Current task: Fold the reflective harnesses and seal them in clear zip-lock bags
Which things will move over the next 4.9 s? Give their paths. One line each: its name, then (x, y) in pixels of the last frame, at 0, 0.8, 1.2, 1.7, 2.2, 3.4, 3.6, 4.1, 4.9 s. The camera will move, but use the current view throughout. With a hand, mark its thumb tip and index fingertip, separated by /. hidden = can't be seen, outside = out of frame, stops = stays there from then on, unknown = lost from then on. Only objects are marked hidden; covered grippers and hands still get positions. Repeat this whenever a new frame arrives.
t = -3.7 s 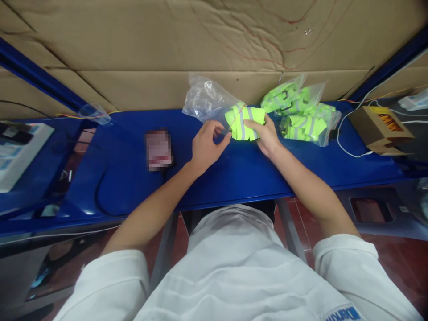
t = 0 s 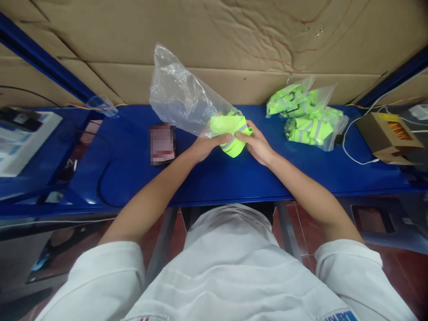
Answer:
neon yellow reflective harness: (229, 134) (231, 136) (232, 134) (228, 135) (231, 139) (229, 127) (231, 127) (231, 128) (233, 123)
clear zip-lock bag: (189, 98) (193, 93) (201, 105) (198, 96) (211, 101) (191, 102) (188, 105) (193, 113) (223, 107)
left hand: (232, 136)/(232, 122) (231, 136)/(236, 123) (237, 145)/(240, 125) (227, 125)/(235, 124) (233, 134)/(238, 132) (230, 124)/(239, 125) (229, 130)/(242, 128) (229, 131)/(244, 134) (222, 113)/(242, 121)
right hand: (235, 134)/(236, 126) (231, 143)/(235, 129) (234, 131)/(244, 124) (231, 132)/(236, 129) (231, 131)/(232, 135) (234, 130)/(238, 130) (233, 133)/(236, 129) (234, 136)/(232, 118) (240, 136)/(229, 128)

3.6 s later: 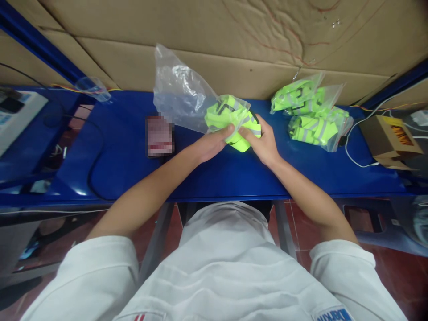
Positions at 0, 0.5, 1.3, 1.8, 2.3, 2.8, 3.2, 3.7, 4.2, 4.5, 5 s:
neon yellow reflective harness: (234, 121) (234, 123) (236, 117) (230, 119) (232, 120) (228, 121) (233, 120) (234, 121) (226, 117) (232, 123) (231, 122)
clear zip-lock bag: (190, 95) (195, 103) (227, 99) (225, 110) (229, 108) (227, 112) (231, 111) (232, 114) (224, 111) (230, 120) (231, 121)
left hand: (233, 125)/(245, 123) (233, 126)/(248, 129) (225, 105)/(246, 115) (228, 113)/(244, 116) (228, 114)/(239, 117) (222, 109)/(232, 115) (228, 114)/(240, 119) (236, 125)/(245, 127) (228, 112)/(234, 116) (235, 119)/(240, 122) (239, 122)/(243, 126)
right hand: (237, 127)/(239, 124) (238, 132)/(236, 112) (242, 131)/(231, 123) (233, 143)/(228, 125) (239, 136)/(238, 121) (237, 134)/(236, 115) (242, 129)/(242, 112) (241, 129)/(246, 117) (230, 140)/(233, 116) (234, 133)/(239, 122) (238, 131)/(241, 123)

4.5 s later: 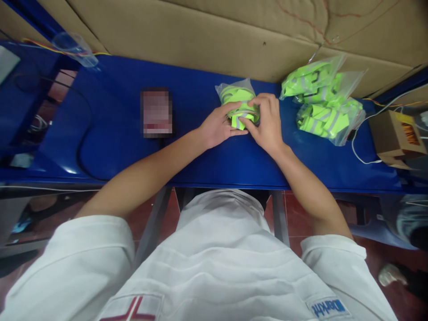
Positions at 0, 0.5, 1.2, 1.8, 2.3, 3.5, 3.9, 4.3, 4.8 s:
neon yellow reflective harness: (239, 106) (238, 104) (241, 105) (244, 113) (238, 116) (240, 121) (240, 126) (242, 129) (243, 134)
clear zip-lock bag: (237, 102) (237, 103) (241, 105) (249, 107) (240, 109) (240, 115) (241, 120) (242, 124) (243, 128)
left hand: (243, 101)/(248, 105) (248, 105)/(251, 110) (255, 117)/(257, 122) (254, 103)/(250, 82) (228, 71)/(231, 90) (232, 77)/(235, 96) (236, 84)/(238, 101) (239, 88)/(234, 110) (242, 91)/(237, 114)
right hand: (241, 117)/(246, 105) (244, 115)/(248, 107) (249, 116)/(254, 113) (287, 85)/(259, 91) (281, 84)/(276, 90) (271, 95)/(268, 102) (267, 99)/(264, 106) (263, 102)/(263, 110) (261, 105)/(261, 112)

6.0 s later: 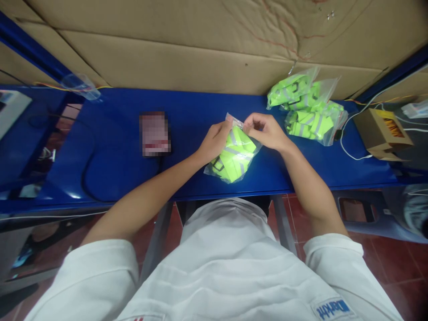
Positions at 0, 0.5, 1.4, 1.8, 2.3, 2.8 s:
neon yellow reflective harness: (235, 154) (234, 155) (234, 158) (233, 160) (233, 166) (231, 153)
clear zip-lock bag: (234, 151) (234, 151) (234, 154) (234, 157) (235, 163) (234, 149)
left hand: (236, 114)/(228, 138) (234, 113)/(233, 139) (236, 115)/(228, 140) (237, 114)/(232, 143) (240, 120)/(235, 151) (243, 149)/(242, 130)
right hand: (239, 132)/(245, 132) (238, 132)/(246, 132) (237, 130)/(243, 133) (236, 131)/(242, 134) (235, 136)/(240, 137) (246, 110)/(247, 119)

